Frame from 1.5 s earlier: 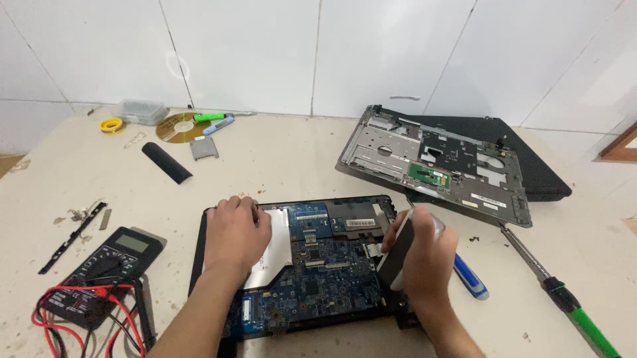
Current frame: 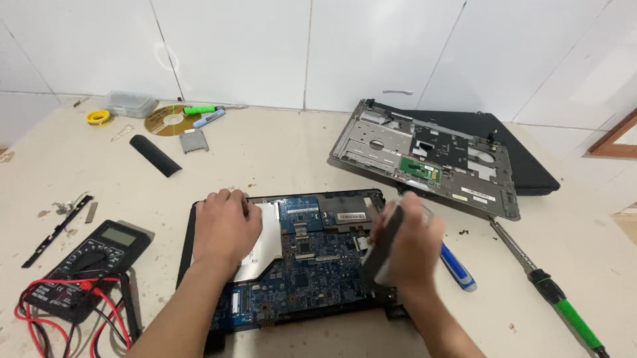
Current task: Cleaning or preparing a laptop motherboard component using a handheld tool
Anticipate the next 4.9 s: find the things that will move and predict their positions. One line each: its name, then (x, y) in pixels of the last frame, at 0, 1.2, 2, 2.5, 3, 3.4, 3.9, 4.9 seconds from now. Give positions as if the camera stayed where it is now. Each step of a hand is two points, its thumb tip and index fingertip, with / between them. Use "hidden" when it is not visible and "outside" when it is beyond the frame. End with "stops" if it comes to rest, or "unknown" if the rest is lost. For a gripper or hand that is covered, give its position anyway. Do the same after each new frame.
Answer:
black and white handheld brush: (386, 245) (378, 229) (351, 225) (358, 237) (366, 246) (367, 250) (374, 237) (353, 272)
right hand: (411, 192)/(382, 217) (403, 175)/(377, 199) (364, 171)/(349, 207) (375, 188)/(349, 224) (378, 205)/(357, 235) (378, 211)/(358, 237) (388, 188)/(373, 210) (370, 231)/(341, 260)

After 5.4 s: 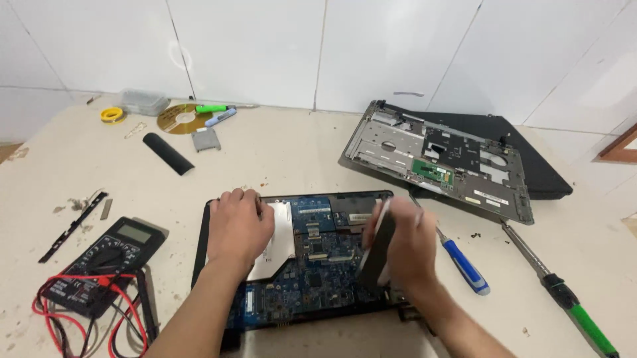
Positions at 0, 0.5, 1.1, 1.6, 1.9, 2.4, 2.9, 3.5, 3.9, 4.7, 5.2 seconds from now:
black and white handheld brush: (378, 245) (378, 234) (350, 259) (359, 254) (324, 264) (334, 257) (318, 235) (309, 246) (312, 240) (340, 235) (360, 221)
right hand: (393, 197)/(368, 231) (399, 188)/(371, 216) (363, 210)/(339, 238) (375, 205)/(351, 233) (333, 217)/(307, 257) (344, 206)/(322, 241) (330, 180)/(311, 229) (315, 198)/(296, 250) (316, 195)/(301, 240) (358, 183)/(330, 223) (357, 179)/(341, 209)

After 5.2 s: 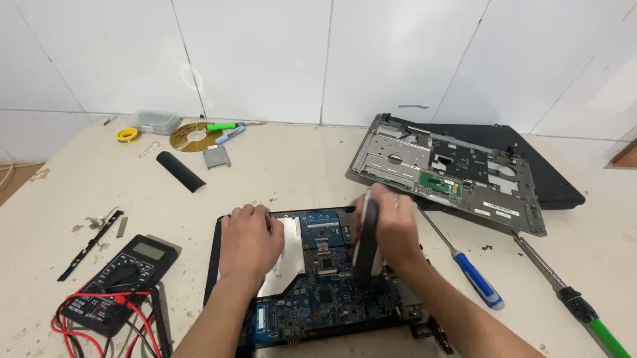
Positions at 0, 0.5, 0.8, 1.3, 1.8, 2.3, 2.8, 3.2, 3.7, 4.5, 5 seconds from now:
black and white handheld brush: (367, 237) (347, 231) (364, 230) (332, 238) (321, 252) (331, 239) (326, 235) (321, 226) (328, 221) (357, 220) (343, 236)
right hand: (363, 195)/(348, 225) (357, 187)/(339, 215) (338, 182)/(348, 209) (310, 185)/(313, 218) (307, 197)/(301, 241) (338, 189)/(319, 227) (340, 193)/(319, 221) (321, 179)/(309, 216) (341, 178)/(320, 206) (364, 172)/(345, 203) (348, 188)/(337, 231)

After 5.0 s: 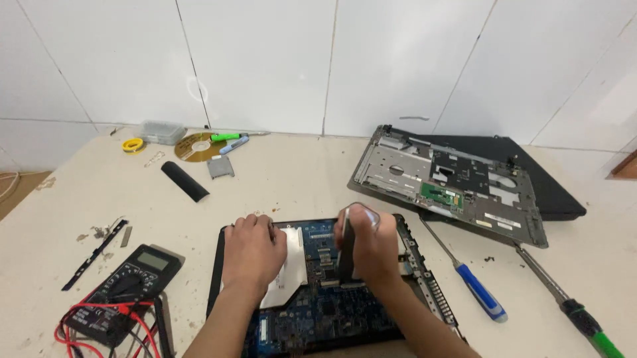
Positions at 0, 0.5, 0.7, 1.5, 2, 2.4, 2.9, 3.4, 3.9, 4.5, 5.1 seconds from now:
black and white handheld brush: (346, 246) (367, 239) (358, 237) (373, 249) (378, 253) (376, 270) (369, 245) (356, 240) (352, 239) (363, 243) (356, 245)
right hand: (351, 198)/(340, 241) (370, 197)/(357, 228) (359, 203)/(350, 235) (379, 195)/(367, 228) (376, 201)/(368, 240) (362, 209)/(359, 251) (391, 182)/(374, 211) (326, 210)/(343, 244) (335, 208)/(336, 242) (340, 194)/(341, 230) (363, 199)/(354, 233)

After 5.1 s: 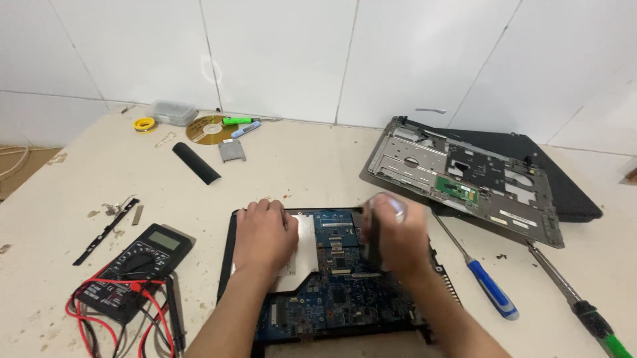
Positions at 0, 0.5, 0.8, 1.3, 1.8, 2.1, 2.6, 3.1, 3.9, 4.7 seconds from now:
black and white handheld brush: (373, 235) (383, 233) (395, 239) (419, 252) (411, 261) (380, 262) (343, 250) (318, 254) (322, 286) (301, 279)
right hand: (383, 188)/(371, 222) (387, 193)/(376, 223) (401, 189)/(386, 224) (432, 198)/(408, 230) (428, 210)/(407, 231) (385, 218)/(366, 248) (362, 200)/(335, 235) (325, 213)/(308, 248) (334, 232)/(308, 265) (297, 246)/(293, 286)

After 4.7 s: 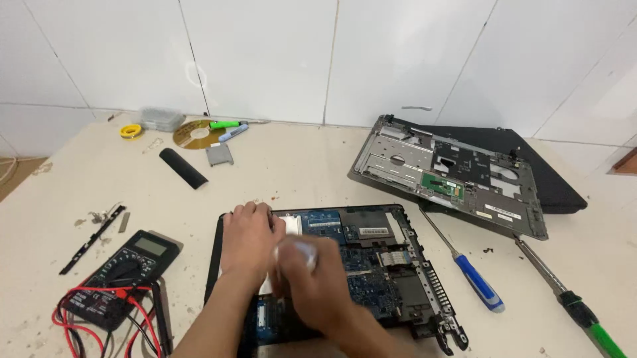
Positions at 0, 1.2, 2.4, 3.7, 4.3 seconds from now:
black and white handheld brush: (285, 278) (303, 271) (294, 279) (305, 290) (312, 258)
right hand: (279, 247)/(277, 286) (308, 221)/(291, 264) (299, 229)/(284, 266) (313, 240)/(292, 278) (319, 211)/(301, 246)

